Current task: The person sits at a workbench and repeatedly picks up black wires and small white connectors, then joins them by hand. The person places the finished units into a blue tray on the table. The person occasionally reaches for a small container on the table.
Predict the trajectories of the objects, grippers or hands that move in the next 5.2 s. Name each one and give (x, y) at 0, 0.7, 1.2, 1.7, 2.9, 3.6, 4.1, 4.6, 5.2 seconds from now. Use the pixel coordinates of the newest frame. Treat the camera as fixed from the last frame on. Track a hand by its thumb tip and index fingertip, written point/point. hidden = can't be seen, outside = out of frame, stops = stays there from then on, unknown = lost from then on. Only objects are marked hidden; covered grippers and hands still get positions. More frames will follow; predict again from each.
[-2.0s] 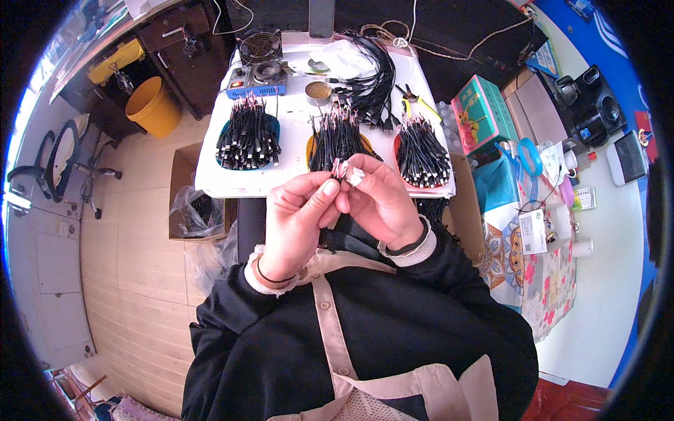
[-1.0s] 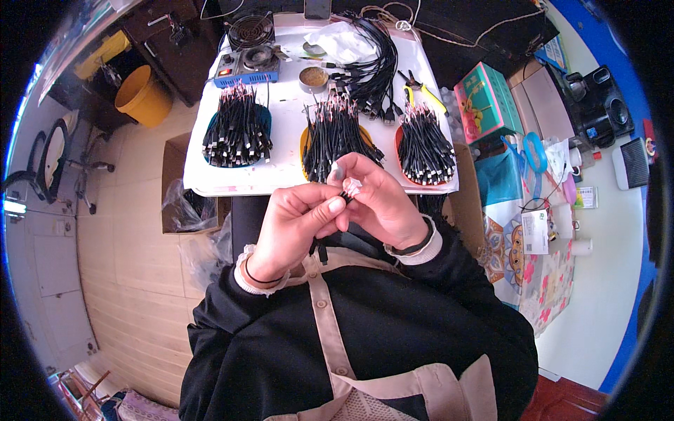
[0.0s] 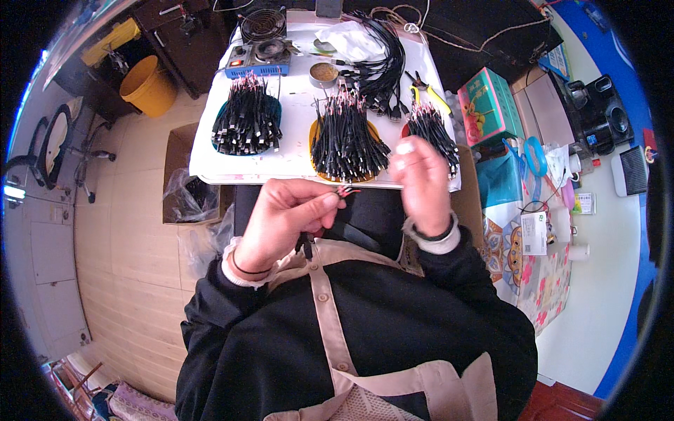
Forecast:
black cable with stripped wire ends: (339, 194) (336, 214) (347, 220) (347, 214) (337, 210) (337, 219) (312, 244) (321, 252) (348, 263)
left hand: (334, 198)/(344, 201) (329, 218)/(339, 224) (340, 228)/(345, 226) (341, 224)/(342, 214) (331, 226)/(332, 212) (322, 235)/(327, 227) (306, 244)/(315, 243) (313, 254)/(322, 252) (328, 264)/(340, 259)
right hand: (402, 144)/(393, 158) (377, 214)/(377, 192) (367, 223)/(368, 212) (374, 218)/(372, 202) (345, 205)/(352, 205) (353, 219)/(348, 204) (334, 242)/(328, 232) (352, 248)/(341, 235) (364, 255)/(352, 259)

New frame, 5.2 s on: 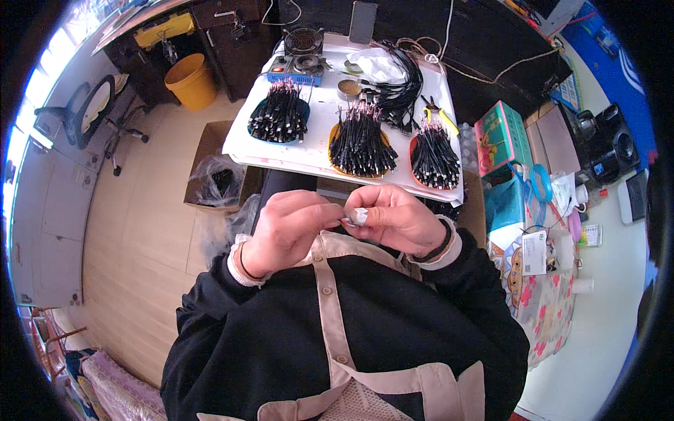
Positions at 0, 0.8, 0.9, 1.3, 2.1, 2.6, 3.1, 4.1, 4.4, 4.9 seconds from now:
black cable with stripped wire ends: (343, 220) (332, 215) (337, 220) (348, 231) (313, 229) (261, 192) (270, 219) (348, 235) (341, 243) (313, 233)
left hand: (327, 221)/(337, 215) (325, 215)/(333, 217) (330, 218)/(337, 219) (343, 227)/(353, 234) (306, 231)/(317, 226) (254, 195)/(266, 191) (265, 223)/(271, 220) (294, 224)/(294, 222) (297, 236)/(298, 238) (286, 228)/(289, 229)
right hand: (357, 211)/(347, 218) (357, 214)/(352, 197) (358, 227)/(353, 211) (362, 237)/(359, 225) (312, 41)/(312, 26) (296, 31)/(300, 26) stops

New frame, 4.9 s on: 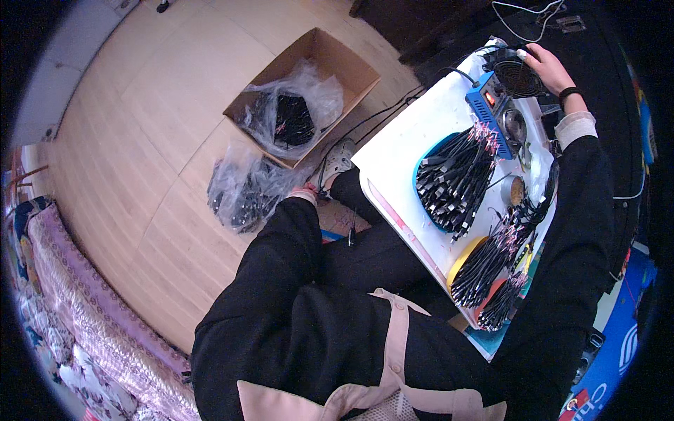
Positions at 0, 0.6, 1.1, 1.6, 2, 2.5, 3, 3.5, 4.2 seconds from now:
black cable with stripped wire ends: (335, 208) (323, 196) (323, 201) (325, 192) (314, 192) (327, 287) (422, 407) (462, 383) (544, 197)
small black fan with wire grille: (516, 75) (516, 76) (515, 77) (530, 85) (516, 80) (522, 79) stops
left hand: (313, 184)/(315, 187) (310, 164)/(314, 161) (312, 160)/(309, 153) (323, 156)/(326, 157) (325, 174)/(328, 180) (327, 261)/(339, 260) (411, 397)/(416, 395) (452, 381)/(457, 377) (544, 198)/(541, 193)
right hand: (519, 51)/(522, 48) (521, 57)/(523, 49) (521, 63)/(523, 53) (538, 68)/(549, 68) (515, 59)/(525, 53) (554, 201)/(549, 167) (438, 412)/(445, 420) (461, 388)/(482, 390) (614, 243)/(608, 229)

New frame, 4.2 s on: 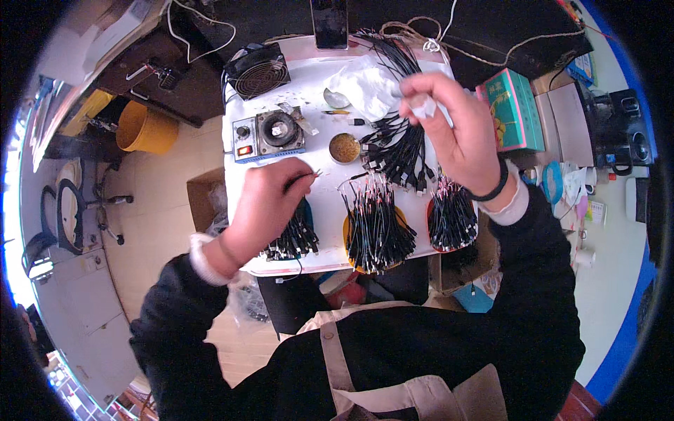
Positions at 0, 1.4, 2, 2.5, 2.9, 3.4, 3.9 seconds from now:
black cable with stripped wire ends: (313, 176) hidden hidden hidden hidden (406, 336) hidden
left hand: (309, 181)/(308, 176) (325, 159)/(325, 162) (265, 148)/(260, 149) (264, 148)/(258, 147) (268, 150)/(261, 150) (422, 343)/(407, 283) (359, 402)/(364, 387)
right hand: (414, 107)/(404, 91) (464, 252)/(461, 246) (460, 257)/(456, 250) (455, 256)/(453, 250) (454, 263)/(449, 254) (426, 356)/(414, 336) (485, 219)/(481, 229)

